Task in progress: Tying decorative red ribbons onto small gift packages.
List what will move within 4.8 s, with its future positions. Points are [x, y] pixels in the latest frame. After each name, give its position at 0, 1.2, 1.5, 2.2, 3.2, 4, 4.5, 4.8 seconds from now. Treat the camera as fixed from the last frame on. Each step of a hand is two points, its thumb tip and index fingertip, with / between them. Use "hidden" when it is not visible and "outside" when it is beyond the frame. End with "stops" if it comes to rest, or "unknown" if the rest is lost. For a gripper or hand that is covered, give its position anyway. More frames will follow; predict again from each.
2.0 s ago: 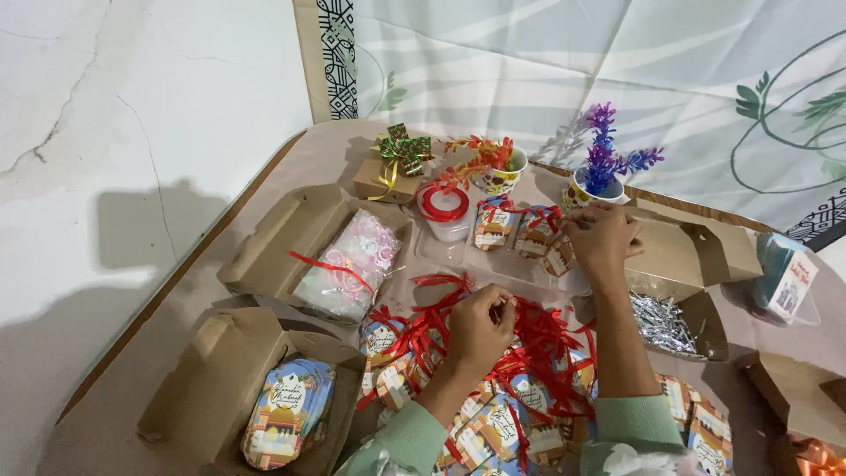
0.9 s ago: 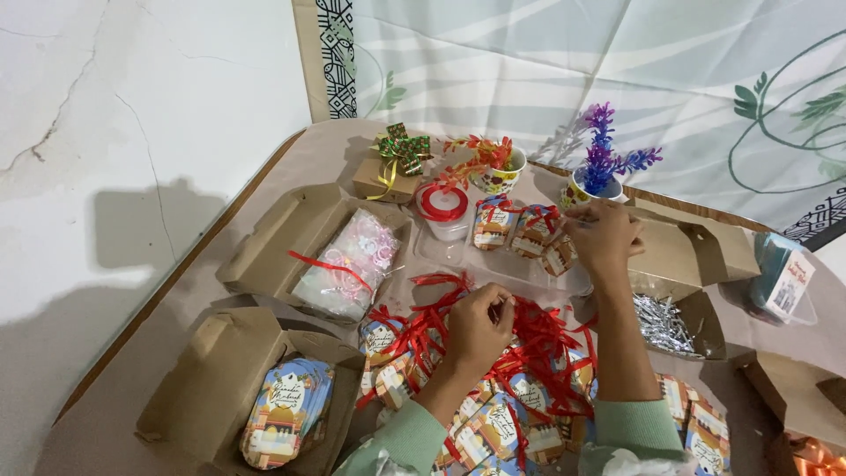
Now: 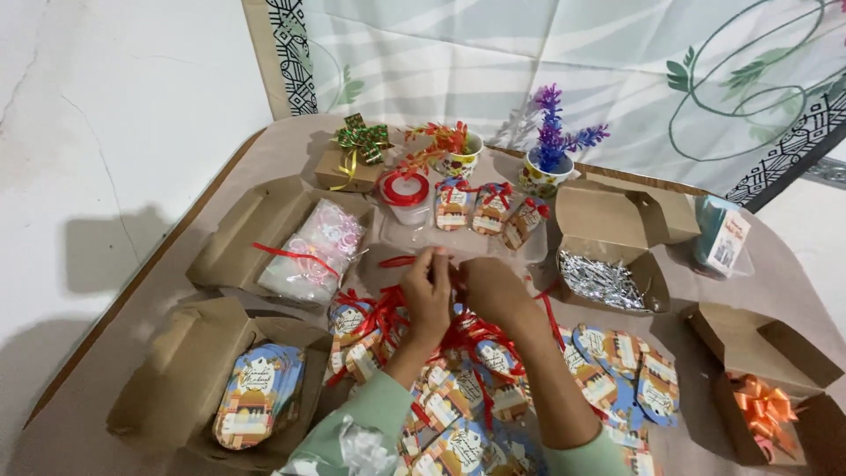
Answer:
red ribbon strip: [452, 268] [480, 263] [463, 261] [462, 198] [444, 163] [466, 226] [436, 218] [419, 181]
left hand: [444, 249]/[456, 262] [472, 266]/[474, 264] [446, 252]/[455, 251] [444, 170]/[442, 170] [416, 146]/[421, 150] [462, 217]/[464, 216] [436, 223]/[438, 223] [426, 192]/[427, 192]
right hand: [454, 296]/[459, 289] [484, 271]/[471, 266] [479, 280]/[466, 278] [435, 288]/[436, 285] outside [474, 243]/[466, 224] [473, 289]/[476, 276] [407, 317]/[401, 294]

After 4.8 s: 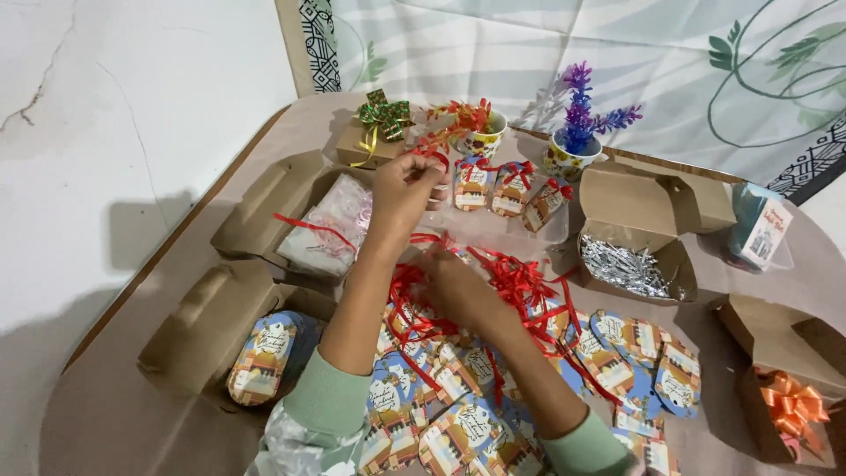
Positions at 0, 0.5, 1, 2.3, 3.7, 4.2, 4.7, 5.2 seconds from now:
red ribbon strip: [434, 157] [453, 209] [495, 232] [496, 217] [502, 193] [502, 194] [501, 192] [500, 200]
left hand: [440, 169]/[441, 169] [452, 189]/[460, 187] [481, 224]/[485, 222] [468, 211]/[472, 218] [489, 181]/[494, 182] [483, 172]/[484, 178] [494, 197]/[491, 188] [492, 210]/[491, 192]
right hand: [415, 296]/[411, 273] [462, 256]/[450, 236] [502, 224]/[496, 212] [525, 224]/[516, 214] [525, 205]/[521, 202] [517, 206]/[515, 199] [510, 206]/[511, 195] [505, 209]/[514, 193]

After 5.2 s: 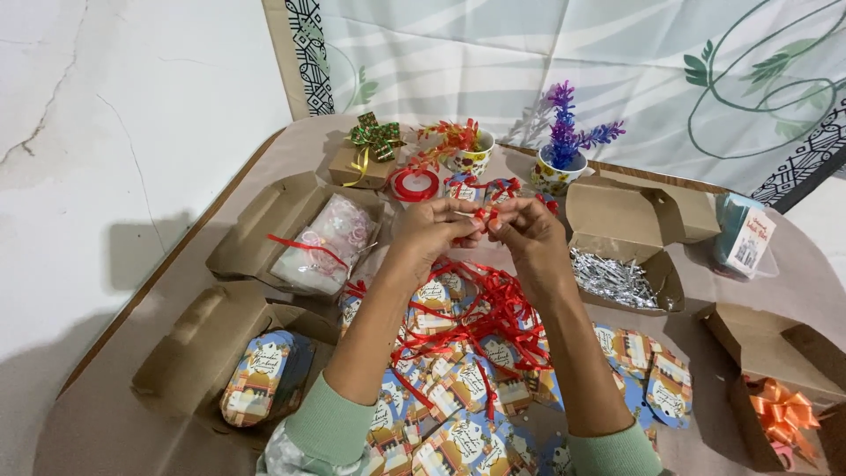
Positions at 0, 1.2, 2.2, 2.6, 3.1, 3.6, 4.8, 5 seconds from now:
right hand: [490, 223]/[498, 208] [478, 224]/[478, 220] [480, 231]/[477, 225] [476, 233]/[475, 224] [477, 231]/[477, 226] [489, 229]/[486, 223] [503, 224]/[504, 209] [500, 225]/[503, 210]

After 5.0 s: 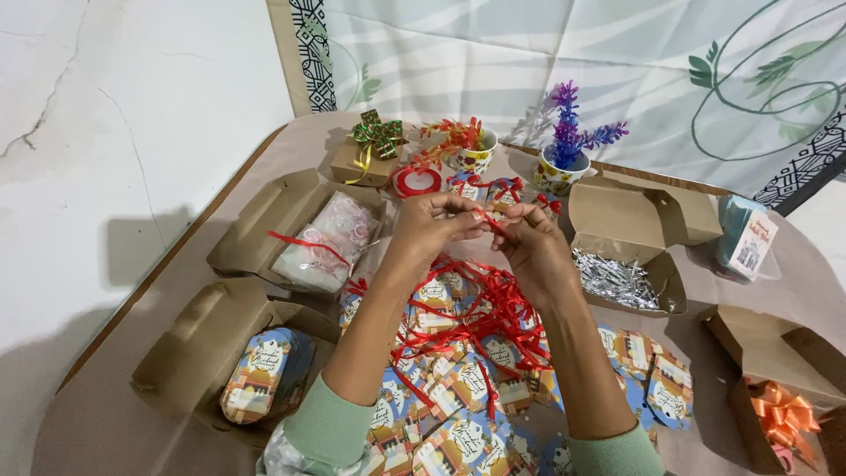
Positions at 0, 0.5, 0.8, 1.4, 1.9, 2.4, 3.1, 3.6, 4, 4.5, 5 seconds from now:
red ribbon strip: [489, 219] [487, 217] [482, 215] [483, 217] [480, 211] [479, 211] [475, 219] [473, 221] [480, 231] stops
left hand: [483, 216]/[480, 206] [475, 213]/[472, 206] [469, 209]/[469, 203] [470, 212]/[468, 209] [466, 206]/[463, 204] [484, 226]/[472, 193] [471, 224]/[457, 190] [467, 228]/[455, 190] [481, 238]/[469, 197] [475, 244]/[470, 200] [476, 245]/[477, 212]
right hand: [503, 225]/[507, 210] [497, 226]/[503, 213] [488, 233]/[500, 217] [484, 237]/[496, 220] [494, 230]/[492, 218] [486, 230]/[484, 233] [485, 236]/[481, 239] [491, 223]/[485, 221] [490, 227]/[487, 233] [487, 229]/[481, 222] [478, 231]/[481, 234]

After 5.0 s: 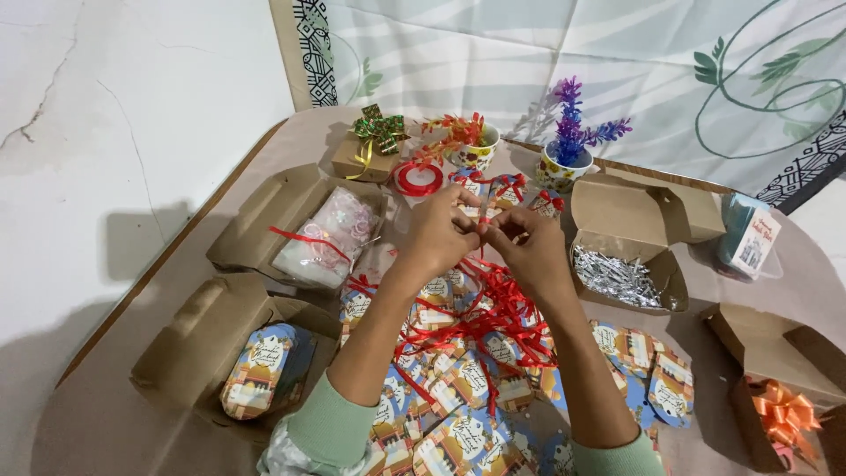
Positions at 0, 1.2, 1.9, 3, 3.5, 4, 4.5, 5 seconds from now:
left hand: [478, 240]/[479, 207] [484, 243]/[480, 207] [485, 249]/[488, 206] [480, 226]/[465, 190] [478, 232]/[475, 199] [489, 234]/[482, 204] [479, 237]/[482, 195] [479, 233]/[474, 181]
right hand: [481, 226]/[484, 229] [494, 227]/[490, 235] [491, 226]/[485, 230] [486, 246]/[486, 208] [480, 225]/[491, 220] [496, 223]/[496, 228] [498, 222]/[494, 230] [510, 212]/[510, 228]

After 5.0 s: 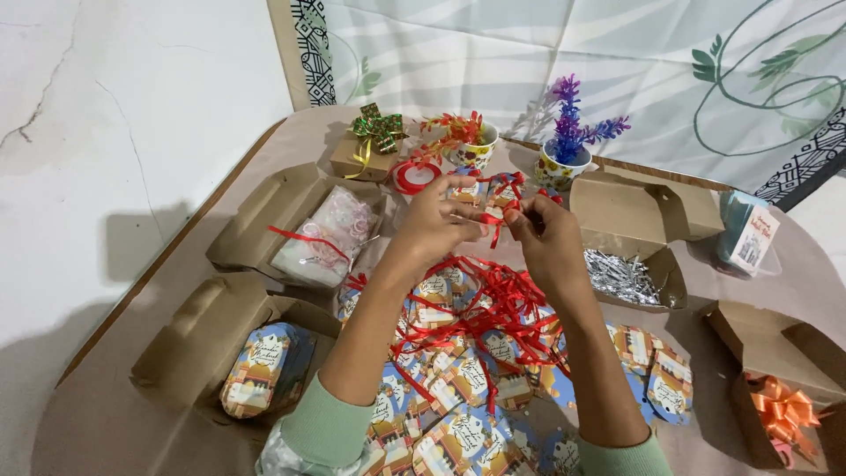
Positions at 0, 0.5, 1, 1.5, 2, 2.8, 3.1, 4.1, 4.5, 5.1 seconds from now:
red ribbon strip: [496, 219] [492, 217] [490, 217] [484, 217] [482, 218] [484, 213] [482, 198] [476, 199] [476, 199] [504, 232]
silver twist tie: hidden hidden hidden hidden hidden [558, 205] [492, 208] [484, 211] [482, 212] [508, 228]
left hand: [479, 232]/[474, 180] [480, 218]/[481, 189] [480, 225]/[476, 187] [481, 225]/[477, 185] [476, 223]/[473, 183] [478, 218]/[474, 186] [477, 205]/[458, 178] [476, 198]/[454, 179] [474, 198]/[456, 182] [496, 227]/[486, 192]
right hand: [509, 210]/[510, 227] [506, 217]/[500, 225] [502, 217]/[496, 222] [609, 263]/[608, 265] [628, 260]/[624, 265] [570, 216]/[567, 214] [500, 222]/[495, 220] [490, 226]/[482, 224] [491, 232]/[482, 232] [518, 220]/[510, 218]

